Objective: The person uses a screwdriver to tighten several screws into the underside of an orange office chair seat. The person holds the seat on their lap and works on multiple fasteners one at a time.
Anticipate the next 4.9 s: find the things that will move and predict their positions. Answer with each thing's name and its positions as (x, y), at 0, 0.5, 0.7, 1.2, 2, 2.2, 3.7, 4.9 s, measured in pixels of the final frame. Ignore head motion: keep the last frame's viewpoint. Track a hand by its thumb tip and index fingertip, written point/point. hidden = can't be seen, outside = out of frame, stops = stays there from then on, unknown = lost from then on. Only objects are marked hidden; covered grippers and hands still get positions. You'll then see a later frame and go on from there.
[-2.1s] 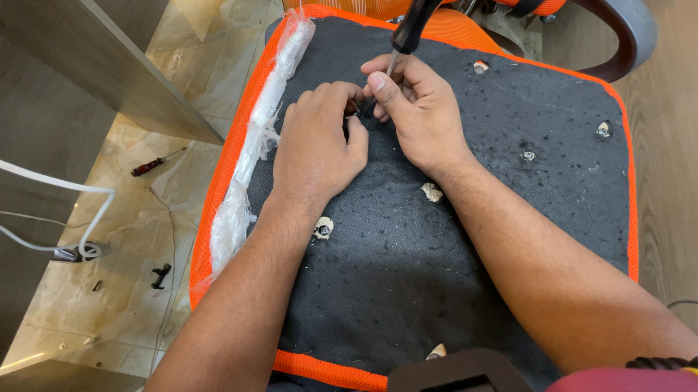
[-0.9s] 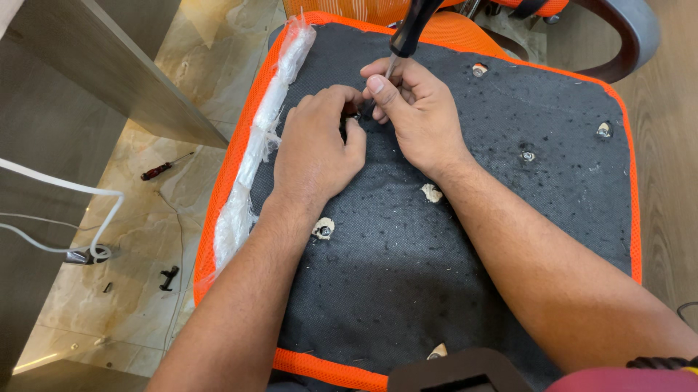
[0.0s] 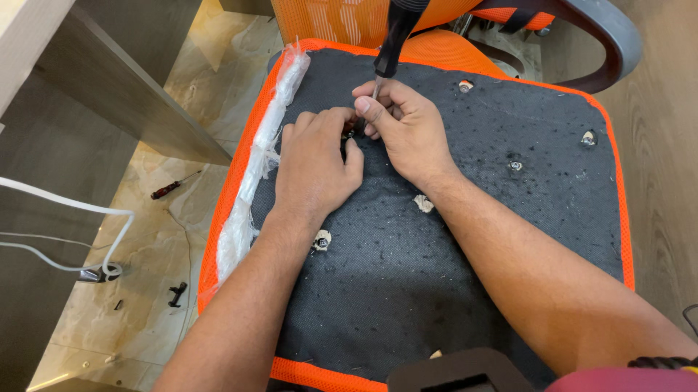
black-handled screwdriver: (387, 62) (461, 75) (524, 84) (569, 99) (572, 93) (577, 88) (578, 89) (565, 87)
left hand: (352, 147)/(353, 122) (392, 159)/(392, 133) (453, 169)/(453, 143) (508, 152)/(497, 145) (503, 152)/(492, 146) stops
right hand: (361, 104)/(358, 98) (429, 110)/(422, 104) (483, 117)/(478, 111) (524, 123)/(517, 121) (522, 121)/(519, 114) (533, 119)/(522, 109) (533, 123)/(522, 116) (525, 125)/(522, 119)

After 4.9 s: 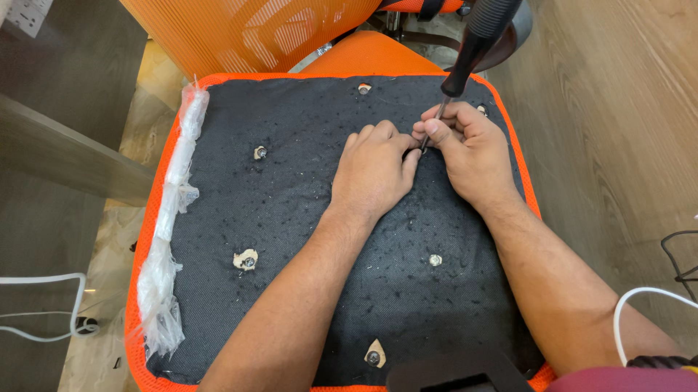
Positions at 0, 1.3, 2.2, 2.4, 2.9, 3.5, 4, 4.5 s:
black-handled screwdriver: (457, 81) (464, 72) (467, 72) (469, 71) (469, 69) (469, 74) (451, 75) (447, 67)

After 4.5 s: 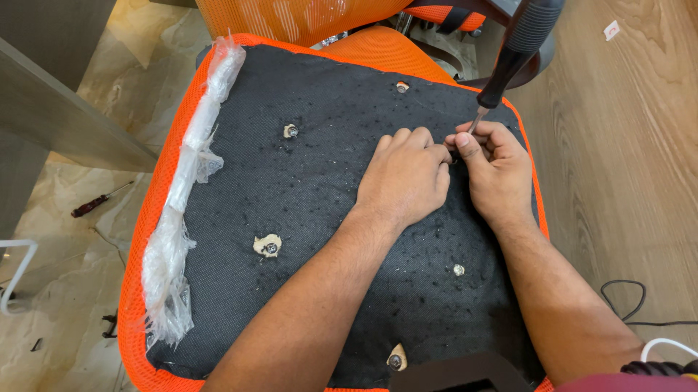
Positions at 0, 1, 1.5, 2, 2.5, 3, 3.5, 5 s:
black-handled screwdriver: (494, 89) (502, 97) (516, 97) (513, 101) (514, 101) (501, 101) (507, 99) (354, 58)
left hand: (442, 169)/(443, 162) (444, 171)/(447, 164) (442, 170)/(445, 165) (442, 171)/(443, 165) (441, 173)/(443, 167) (313, 146)/(292, 107) (319, 144)/(295, 106) (311, 141)/(307, 134)
right hand: (460, 137)/(461, 131) (461, 141)/(467, 135) (469, 139)/(468, 134) (465, 139)/(466, 133) (464, 140)/(465, 134) (457, 140)/(462, 135) (460, 139)/(460, 134) (324, 113)/(321, 108)

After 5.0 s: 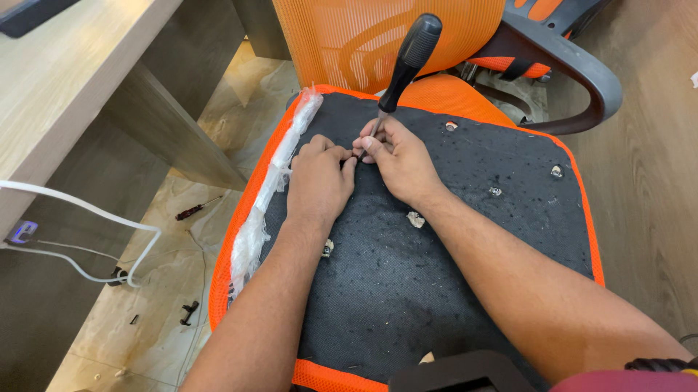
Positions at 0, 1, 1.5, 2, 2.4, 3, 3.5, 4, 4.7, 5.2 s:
black-handled screwdriver: (392, 95) (377, 94) (367, 101) (378, 99) (372, 99) (356, 107) (367, 104) (372, 101) stops
right hand: (365, 139)/(363, 135) (356, 137)/(355, 134) (353, 141)/(353, 138) (361, 137)/(353, 127) stops

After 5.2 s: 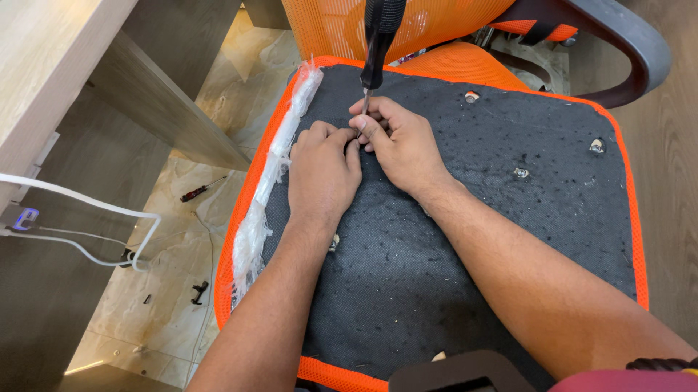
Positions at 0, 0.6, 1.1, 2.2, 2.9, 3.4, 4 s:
black-handled screwdriver: (373, 72) (370, 75) (367, 78) (359, 80) (352, 81) (356, 80) (362, 80)
right hand: (358, 120)/(354, 113) (356, 122)/(352, 114) (358, 121)/(352, 115) (350, 123)/(348, 107) (340, 101)/(340, 80) (348, 105)/(342, 78) (354, 104)/(353, 68)

